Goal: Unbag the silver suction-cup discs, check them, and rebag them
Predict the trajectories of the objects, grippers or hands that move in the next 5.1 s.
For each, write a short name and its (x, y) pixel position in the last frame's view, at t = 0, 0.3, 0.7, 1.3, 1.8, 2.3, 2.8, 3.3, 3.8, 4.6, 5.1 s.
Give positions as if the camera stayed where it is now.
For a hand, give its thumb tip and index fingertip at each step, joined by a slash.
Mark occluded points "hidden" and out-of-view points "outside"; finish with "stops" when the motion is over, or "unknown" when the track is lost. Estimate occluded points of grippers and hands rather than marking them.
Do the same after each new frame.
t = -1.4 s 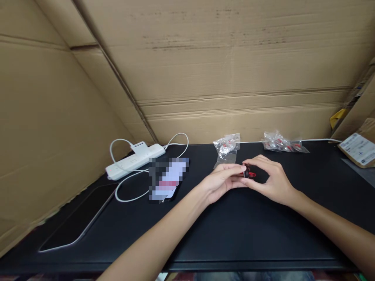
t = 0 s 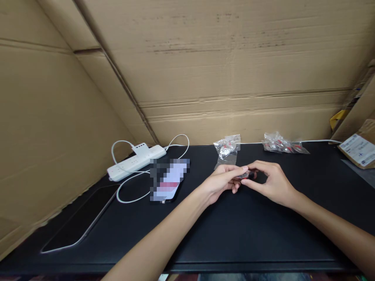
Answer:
silver disc with red tab: (247, 176) (246, 179) (248, 180) (253, 166) (253, 167) (255, 163) (257, 159) (253, 167) (252, 170) (249, 168) (249, 169)
small clear plastic bag: (226, 161) (226, 161) (226, 161) (231, 164) (228, 170) (234, 173) (240, 174) (241, 177) (241, 181) (241, 181) (245, 184)
left hand: (249, 168)/(249, 177) (252, 171)/(250, 179) (252, 171)/(248, 179) (224, 170)/(226, 168) (232, 175)/(224, 164) (241, 171)/(239, 161) (245, 180)/(247, 161) (248, 181)/(252, 159) (251, 177)/(252, 169) (252, 178)/(250, 170) (255, 179)/(255, 169)
right hand: (243, 181)/(243, 176) (242, 184)/(247, 186) (243, 186)/(243, 188) (248, 169)/(248, 171) (248, 169)/(249, 173) (251, 167)/(250, 168) (254, 162)/(252, 163) (250, 172)/(252, 174) (248, 176)/(250, 178) (250, 170)/(249, 171) (250, 171)/(253, 167)

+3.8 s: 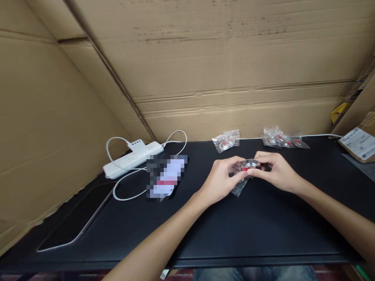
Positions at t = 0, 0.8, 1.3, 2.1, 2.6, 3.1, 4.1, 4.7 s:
silver disc with red tab: (251, 165) (248, 163) (248, 165) (244, 167) (245, 169) (245, 168) (243, 164) (244, 160)
small clear plastic bag: (240, 177) (240, 177) (244, 180) (241, 183) (244, 184) (244, 184) (241, 178) (243, 169)
left hand: (250, 173)/(251, 165) (251, 174)/(249, 166) (254, 175)/(254, 164) (251, 170)/(252, 166) (252, 175)/(251, 165) (251, 173)/(250, 164) (247, 163)/(246, 156) (250, 168)/(249, 151)
right hand: (247, 172)/(249, 174) (248, 166)/(248, 167) (249, 167)/(252, 163) (251, 165)/(244, 165) (250, 164)/(247, 165) (251, 164)/(249, 167) (252, 164)/(247, 160) (253, 164)/(253, 165)

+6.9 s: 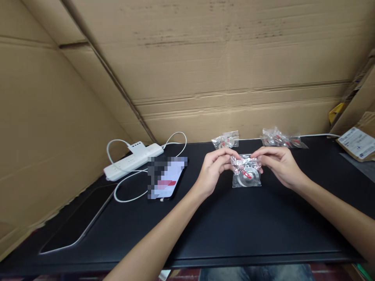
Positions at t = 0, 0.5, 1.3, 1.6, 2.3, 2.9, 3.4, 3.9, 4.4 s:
silver disc with red tab: (247, 176) (244, 176) (246, 181) (243, 178) (242, 163) (269, 138) (286, 139) stops
small clear plastic bag: (246, 171) (242, 173) (244, 178) (241, 175) (240, 159) (270, 135) (287, 138) stops
left hand: (234, 156)/(240, 159) (241, 163)/(243, 161) (244, 167)/(244, 171) (240, 167)/(241, 170) (235, 156)/(238, 155) (235, 156)/(236, 155) (240, 163)/(241, 163) (234, 165)/(233, 156) (233, 150)/(231, 143)
right hand: (256, 158)/(253, 157) (246, 168)/(250, 163) (249, 168)/(247, 169) (251, 166)/(247, 165) (247, 167)/(247, 169) (272, 141)/(275, 143) (295, 141)/(297, 141) (273, 145)/(271, 143) (241, 140)/(240, 141)

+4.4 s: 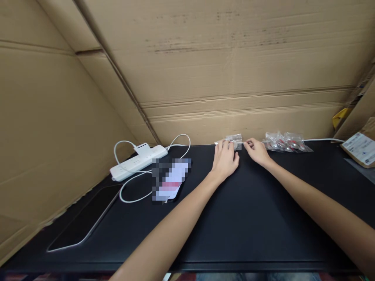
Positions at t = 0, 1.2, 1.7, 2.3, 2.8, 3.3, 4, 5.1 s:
silver disc with red tab: (232, 144) (242, 170) (255, 180) (252, 180) (251, 185) (249, 184) (248, 183) (237, 162)
small clear plastic bag: (233, 142) (245, 167) (255, 177) (253, 179) (251, 183) (250, 185) (251, 177) (245, 160)
left hand: (236, 153)/(235, 146) (248, 167)/(245, 165) (256, 172)/(258, 175) (253, 170)/(258, 173) (252, 169)/(254, 178) (251, 169)/(252, 179) (252, 171)/(254, 171) (245, 162)/(238, 153)
right hand: (244, 144)/(243, 144) (254, 166)/(255, 165) (257, 160)/(257, 162) (254, 168)/(248, 174) (252, 172)/(246, 168) (252, 172)/(249, 169) (259, 157)/(259, 162) (258, 158)/(259, 155)

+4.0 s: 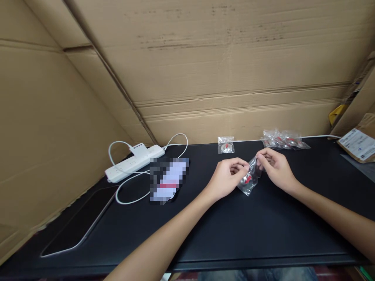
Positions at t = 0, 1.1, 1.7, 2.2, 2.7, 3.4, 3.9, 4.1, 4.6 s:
silver disc with red tab: (247, 181) (235, 160) (241, 163) (245, 166) (254, 159) (252, 161) (252, 163) (250, 164) (240, 165)
small clear plastic bag: (250, 176) (244, 159) (245, 156) (242, 156) (213, 147) (222, 162) (211, 165) (206, 166) (206, 166)
left hand: (250, 169)/(252, 169) (244, 161)/(236, 152) (240, 153)/(243, 151) (234, 147)/(239, 148) (209, 149)/(205, 145) (220, 161)/(219, 163) (223, 160)/(218, 165) (247, 166)/(248, 161) (246, 164)/(243, 164)
right hand: (257, 155)/(257, 160) (257, 156)/(257, 153) (251, 164)/(248, 164) (249, 168)/(248, 165) (257, 158)/(258, 157) (257, 158)/(259, 160) (256, 158)/(258, 161) (254, 161)/(255, 163) (250, 163)/(249, 163)

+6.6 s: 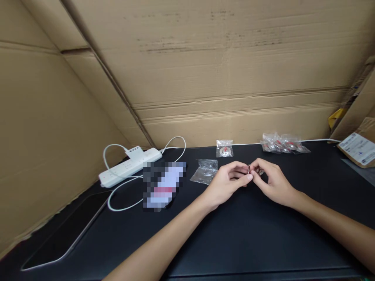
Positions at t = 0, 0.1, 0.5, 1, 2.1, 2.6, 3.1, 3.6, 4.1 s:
left hand: (256, 178)/(253, 172) (255, 177)/(252, 169) (247, 169)/(248, 163) (240, 163)/(246, 161) (245, 167)/(251, 166) (248, 168)/(251, 164) (249, 170)/(250, 163) (248, 168)/(249, 162) (254, 174)/(253, 164)
right hand: (252, 174)/(252, 177) (250, 177)/(250, 178) (252, 171)/(254, 169) (251, 167)/(255, 166) (246, 175)/(246, 175) (247, 173)/(245, 177) (247, 174)/(243, 176) (247, 173)/(245, 174) (250, 174)/(247, 178)

